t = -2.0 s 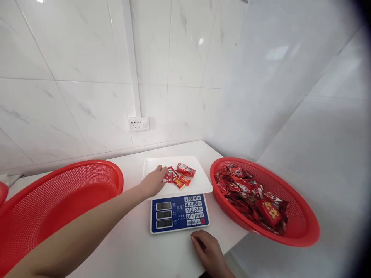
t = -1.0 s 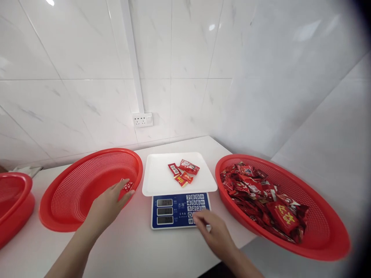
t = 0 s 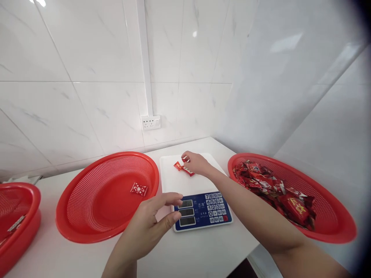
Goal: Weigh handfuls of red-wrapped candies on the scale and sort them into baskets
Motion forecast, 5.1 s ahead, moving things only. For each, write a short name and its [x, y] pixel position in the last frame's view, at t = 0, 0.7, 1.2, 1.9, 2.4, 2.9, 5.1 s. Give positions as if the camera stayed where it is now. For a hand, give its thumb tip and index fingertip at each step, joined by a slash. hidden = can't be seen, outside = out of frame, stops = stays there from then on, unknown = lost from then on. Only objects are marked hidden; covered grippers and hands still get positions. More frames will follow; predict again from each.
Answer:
gold and red candy: [172, 191] [121, 218] stops
small red-orange candy: [178, 166] [174, 163] [97, 212] stops
red candy with white label: [188, 171] [185, 168] [183, 166] [128, 198] [128, 198] [128, 198] hidden
large red packet with cream stripes: [187, 159] [187, 159] [187, 159] [197, 167] [184, 184] [181, 193] [130, 200]
left hand: [178, 211]/[181, 199] [184, 252]/[192, 226] [173, 206]/[173, 188] [171, 205]/[171, 187] [171, 187]/[165, 171] [171, 186]/[170, 185] unknown
right hand: [185, 164]/[181, 159] [173, 166]/[171, 163] [185, 172]/[183, 170] [198, 172]/[195, 165] [184, 178]/[174, 168] [183, 184]/[184, 192] [258, 167]/[255, 165]

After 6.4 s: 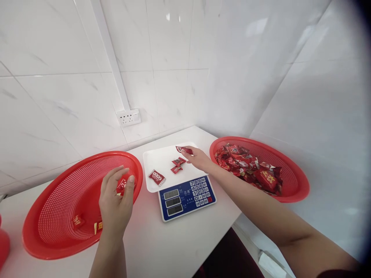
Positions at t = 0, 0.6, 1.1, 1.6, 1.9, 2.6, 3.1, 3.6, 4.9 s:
dark red square candy packet: [184, 150] [187, 154] [189, 156] [189, 164] [192, 166] stops
left hand: [133, 176]/[129, 169] [138, 176]/[135, 169] [139, 177]/[136, 170] [139, 176]/[137, 170] [140, 176]/[136, 170] [146, 178]/[142, 171] [150, 178]/[146, 171] [147, 178]/[143, 172] unknown
right hand: [181, 153]/[178, 150] [168, 175]/[165, 172] [189, 157]/[185, 152] [201, 165]/[186, 156] [215, 158]/[205, 153] [236, 181]/[226, 172] [231, 179]/[219, 170] unknown

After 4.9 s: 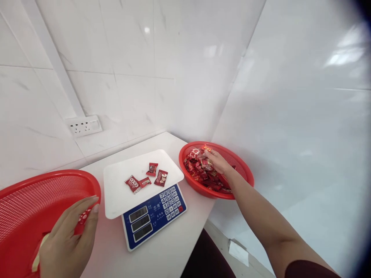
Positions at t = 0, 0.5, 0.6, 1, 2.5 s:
red and white candy packet: hidden hidden hidden [199, 158] [149, 178]
right hand: [203, 150]/[199, 152] [206, 158]/[206, 151] [204, 165]/[203, 158] [203, 152]/[199, 153] [196, 188]/[196, 179]

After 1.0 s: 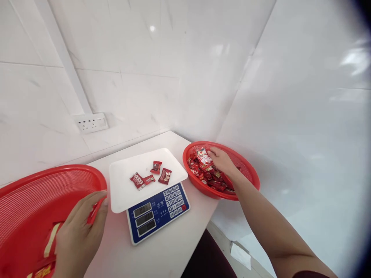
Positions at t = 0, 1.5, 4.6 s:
red and white candy packet: [203, 158] [154, 176] [154, 176]
right hand: [208, 151]/[203, 152] [200, 187]/[200, 178] [200, 187]/[199, 177]

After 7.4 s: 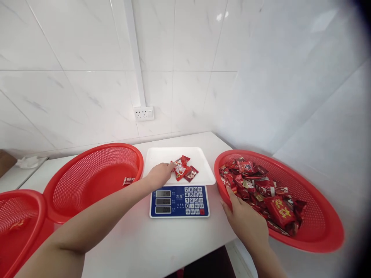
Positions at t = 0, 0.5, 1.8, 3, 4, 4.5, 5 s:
small slim red candy: [172, 165] [130, 157] hidden hidden hidden hidden hidden
red and white candy packet: [180, 169] [180, 169] [178, 170] [142, 160] [117, 178] [105, 186] [105, 186]
left hand: [171, 172]/[173, 170] [129, 160]/[132, 160] [182, 171]/[178, 156] [147, 161]/[141, 147] unknown

